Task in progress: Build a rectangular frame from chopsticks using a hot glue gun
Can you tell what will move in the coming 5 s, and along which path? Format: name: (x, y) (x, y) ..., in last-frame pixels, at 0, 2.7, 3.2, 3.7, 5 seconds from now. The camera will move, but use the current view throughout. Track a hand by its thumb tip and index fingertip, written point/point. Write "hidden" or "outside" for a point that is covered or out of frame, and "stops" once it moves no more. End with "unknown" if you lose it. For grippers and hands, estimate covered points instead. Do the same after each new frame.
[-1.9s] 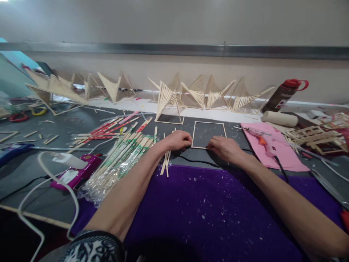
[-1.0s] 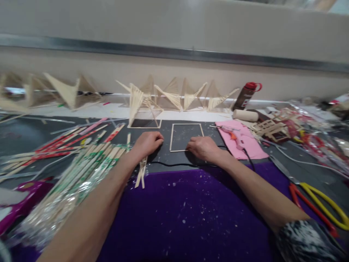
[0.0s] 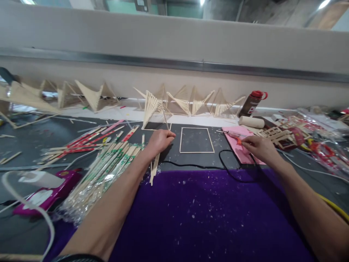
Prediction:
pink hot glue gun: (240, 138) hidden hidden (240, 137) (248, 133)
left hand: (174, 139)/(176, 139) (244, 217)/(241, 206) unknown

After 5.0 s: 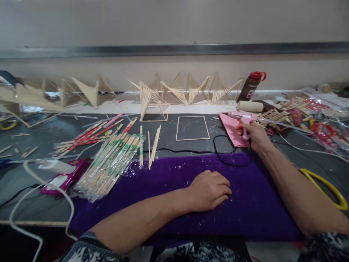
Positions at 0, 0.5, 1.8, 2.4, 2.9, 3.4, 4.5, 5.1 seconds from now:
pink hot glue gun: (243, 118) (236, 120) (235, 119) (233, 120) (237, 117) (237, 117) (218, 130) (214, 133)
bare wooden chopstick: (193, 139) (193, 139) (193, 139) (194, 136) (195, 131) hidden (182, 131) (187, 135)
left hand: (228, 199)/(231, 196) (229, 199)/(231, 196) (196, 138)/(196, 137) (192, 138)/(192, 139) (197, 134)/(191, 133) unknown
right hand: (239, 125)/(240, 126) (233, 130)/(233, 126) (232, 127)/(231, 125) (229, 128)/(229, 126) (232, 124)/(233, 124) (233, 124)/(233, 123) (220, 137)/(216, 138) (217, 141)/(213, 141)

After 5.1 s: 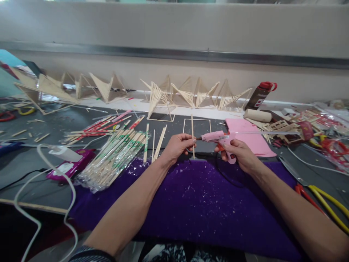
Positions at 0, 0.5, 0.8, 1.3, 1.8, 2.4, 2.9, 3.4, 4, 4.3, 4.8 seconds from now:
pink hot glue gun: (221, 138) (230, 131) (232, 128) (230, 131) (230, 133) (231, 132) (227, 132) (223, 134) (221, 137) stops
bare wooden chopstick: (193, 137) (188, 132) (195, 138) (206, 152) (205, 148) (196, 141) (182, 133) (177, 127) stops
left hand: (197, 140)/(196, 142) (193, 137)/(192, 137) (198, 142)/(201, 138) (214, 158)/(208, 160) (210, 152)/(212, 151) (201, 143)/(201, 145) (186, 129)/(189, 134) (181, 126)/(182, 127) stops
right hand: (224, 145)/(219, 145) (231, 139)/(226, 139) (229, 139)/(227, 137) (226, 141)/(224, 140) (227, 140)/(225, 138) (227, 140)/(226, 138) (226, 144)/(223, 141) (224, 144)/(220, 147) (222, 147)/(226, 157) stops

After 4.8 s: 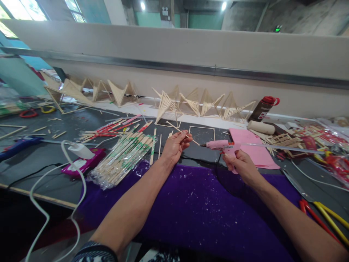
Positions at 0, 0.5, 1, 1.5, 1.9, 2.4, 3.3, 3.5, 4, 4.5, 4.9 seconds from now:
pink hot glue gun: (225, 146) (227, 144) (225, 146) (225, 147) (237, 137) (244, 136) (239, 137) (238, 136) (250, 134) (249, 139) (261, 133)
bare wooden chopstick: (184, 133) (184, 134) (184, 134) (184, 134) (196, 145) (203, 153) (217, 158) (216, 158) (205, 147) (194, 143) (196, 145)
left hand: (186, 133)/(188, 133) (187, 134)/(189, 134) (187, 134)/(189, 134) (187, 134)/(188, 134) (198, 143)/(200, 144) (207, 155)/(209, 156) (211, 164)/(213, 166) (210, 163)/(211, 164) (204, 153)/(205, 153) (197, 145)/(197, 145) (199, 147)/(199, 147)
right hand: (225, 155)/(230, 166) (227, 154)/(231, 163) (225, 156)/(230, 166) (224, 157)/(227, 164) (236, 148)/(233, 153) (241, 146)/(237, 148) (232, 150)/(234, 150) (231, 150)/(233, 148) (239, 147)/(240, 145) (241, 153)/(240, 152) (249, 143)/(248, 137)

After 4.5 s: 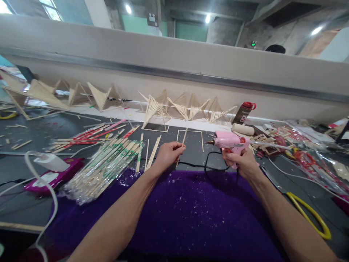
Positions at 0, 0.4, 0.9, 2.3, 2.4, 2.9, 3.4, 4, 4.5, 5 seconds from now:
pink hot glue gun: (231, 141) (241, 135) (237, 138) (228, 140) (228, 140) (228, 140) (226, 144) (227, 144) (254, 135) (237, 146)
bare wooden chopstick: (182, 147) (184, 149) (187, 150) (190, 152) (190, 152) (190, 152) (190, 152) (187, 151) stops
left hand: (185, 149)/(186, 149) (187, 151)/(187, 152) (189, 153)/(190, 153) (191, 156)/(193, 155) (191, 156)/(193, 155) (191, 156)/(193, 155) (191, 156)/(193, 156) (190, 153)/(192, 153) stops
right hand: (225, 154)/(225, 154) (232, 145)/(231, 140) (227, 148)/(228, 149) (222, 151)/(225, 161) (221, 152)/(225, 162) (221, 151)/(226, 162) (219, 154)/(223, 163) (222, 154)/(219, 156) (253, 136)/(251, 137) (237, 148)/(240, 151)

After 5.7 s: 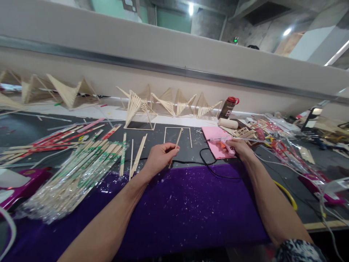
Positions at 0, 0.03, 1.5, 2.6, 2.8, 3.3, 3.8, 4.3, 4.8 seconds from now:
left hand: (178, 150)/(180, 150) (178, 150)/(180, 150) (160, 144)/(160, 147) (161, 145)/(159, 147) (162, 142)/(160, 149) (160, 145)/(164, 145) stops
right hand: (226, 142)/(225, 144) (226, 143)/(226, 146) (190, 146)/(191, 147) (189, 149)/(189, 151) (189, 149)/(189, 151) (189, 151)/(188, 151) stops

